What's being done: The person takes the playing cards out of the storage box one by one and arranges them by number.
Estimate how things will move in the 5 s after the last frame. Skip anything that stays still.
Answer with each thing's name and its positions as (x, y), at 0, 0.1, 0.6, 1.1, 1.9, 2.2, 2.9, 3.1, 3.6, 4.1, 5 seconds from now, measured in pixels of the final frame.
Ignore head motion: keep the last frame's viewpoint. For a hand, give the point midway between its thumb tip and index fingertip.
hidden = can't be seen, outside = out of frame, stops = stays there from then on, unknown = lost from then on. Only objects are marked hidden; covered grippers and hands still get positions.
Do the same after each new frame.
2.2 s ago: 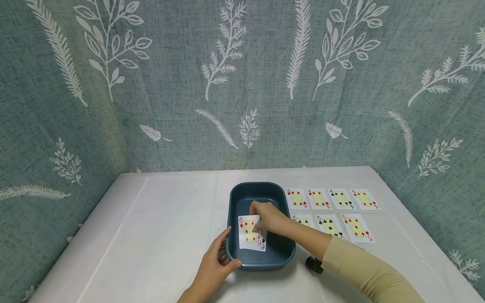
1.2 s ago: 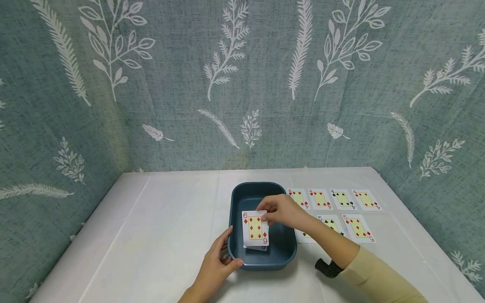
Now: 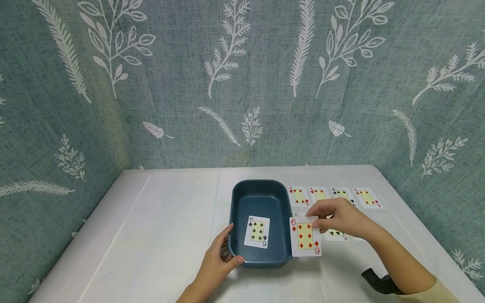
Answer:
six of diamonds playing card: (305, 237) (311, 238) (325, 255) (320, 262) (317, 265) stops
right hand: (303, 221) (308, 223) (321, 237) (314, 245) (311, 250) (311, 251) (306, 240) (302, 231) (284, 219) (261, 216) (252, 225)

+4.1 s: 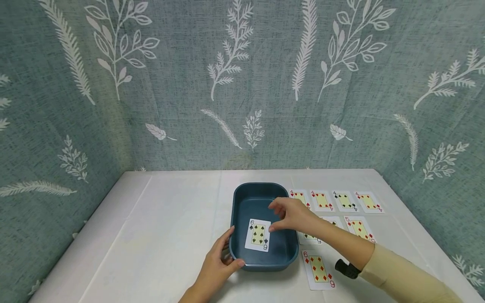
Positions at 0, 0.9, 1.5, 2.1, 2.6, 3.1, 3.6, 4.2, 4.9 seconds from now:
six of spades playing card: (258, 235) (257, 235) (254, 234) (255, 233) (251, 231) (254, 228) (263, 223) (286, 229) (320, 238)
right hand: (262, 219) (253, 227) (251, 229) (249, 224) (246, 220) (248, 216) (260, 212) (282, 217) (316, 227)

